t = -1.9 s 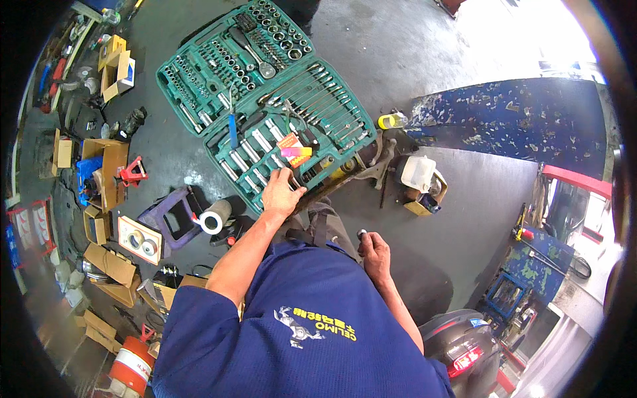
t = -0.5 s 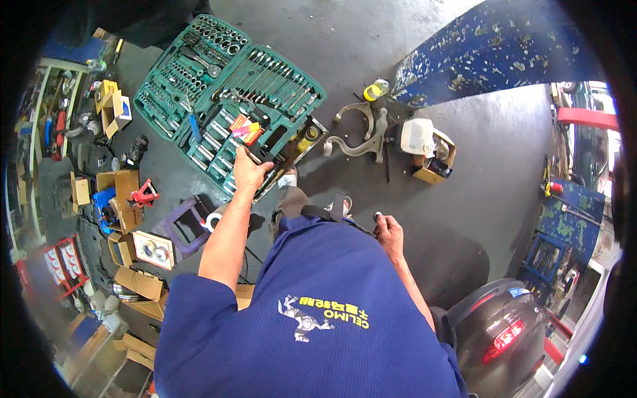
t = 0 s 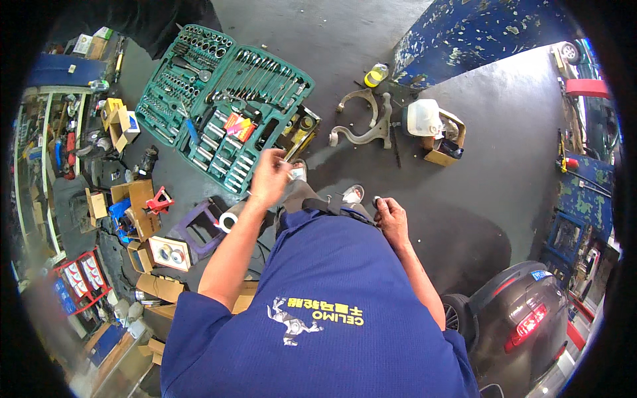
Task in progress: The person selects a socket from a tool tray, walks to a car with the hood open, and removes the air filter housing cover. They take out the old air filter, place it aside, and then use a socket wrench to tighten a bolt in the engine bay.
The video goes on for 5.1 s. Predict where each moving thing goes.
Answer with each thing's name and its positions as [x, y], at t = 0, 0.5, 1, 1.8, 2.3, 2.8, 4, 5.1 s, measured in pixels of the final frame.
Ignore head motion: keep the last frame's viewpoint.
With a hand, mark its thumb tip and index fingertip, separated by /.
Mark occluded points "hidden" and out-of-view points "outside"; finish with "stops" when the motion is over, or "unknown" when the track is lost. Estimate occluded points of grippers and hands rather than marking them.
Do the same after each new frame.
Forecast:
chrome ratchet wrench: [378, 203] [418, 223] [475, 254] [551, 227] [573, 206] [581, 180] [595, 131] [601, 143]
long chrome socket: [284, 163] [412, 220] hidden hidden [577, 199] [582, 174] hidden [601, 143]
left hand: [289, 167]/[284, 156] [411, 227]/[410, 222] [477, 242]/[473, 244] [555, 226]/[551, 227] [577, 200]/[577, 197] [583, 181]/[580, 174] [596, 126]/[595, 127] [602, 144]/[600, 144]
right hand: [379, 199]/[375, 207] [425, 222]/[419, 225] [482, 251]/[472, 253] [552, 231]/[550, 227] [574, 207]/[572, 206] [583, 178]/[580, 177] [596, 131]/[594, 132] [601, 142]/[600, 143]

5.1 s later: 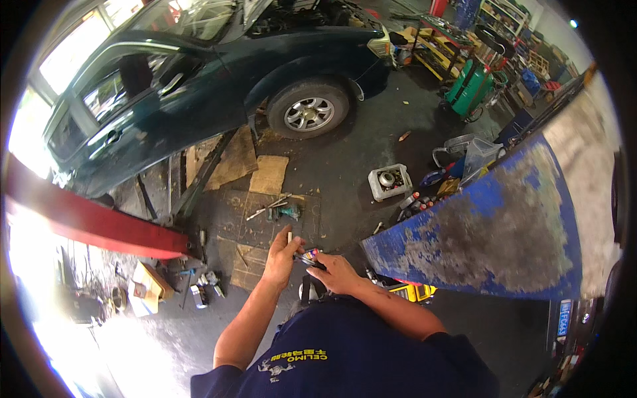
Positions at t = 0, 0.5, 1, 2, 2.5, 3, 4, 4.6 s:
chrome ratchet wrench: [311, 261] [307, 120] [340, 50] [322, 26] [298, 32] hidden hidden hidden
long chrome socket: [290, 239] [296, 104] [337, 39] [313, 23] [291, 31] hidden hidden hidden
left hand: [297, 238]/[293, 228] [297, 105]/[296, 105] [336, 38]/[337, 40] [310, 25]/[309, 30] [293, 55]/[292, 61] [279, 60]/[281, 66] [269, 64]/[271, 64] [276, 63]/[271, 64]
right hand: [310, 270]/[316, 267] [307, 126]/[313, 126] [339, 55]/[341, 54] [329, 24]/[329, 24] [301, 29]/[299, 33] [290, 56]/[289, 59] [278, 59]/[277, 63] [282, 50]/[281, 54]

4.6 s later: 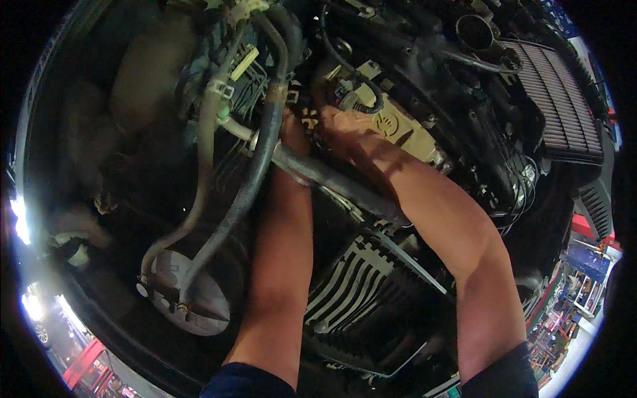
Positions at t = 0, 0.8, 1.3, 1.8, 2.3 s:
left hand: [307, 109]/[299, 98] [301, 105]/[299, 90] [291, 99]/[285, 89] [281, 93]/[276, 90] [286, 93]/[286, 98]
right hand: [323, 120]/[323, 115] [309, 95]/[305, 78] [302, 93]/[306, 81] [303, 143]/[302, 140] [318, 115]/[320, 113]

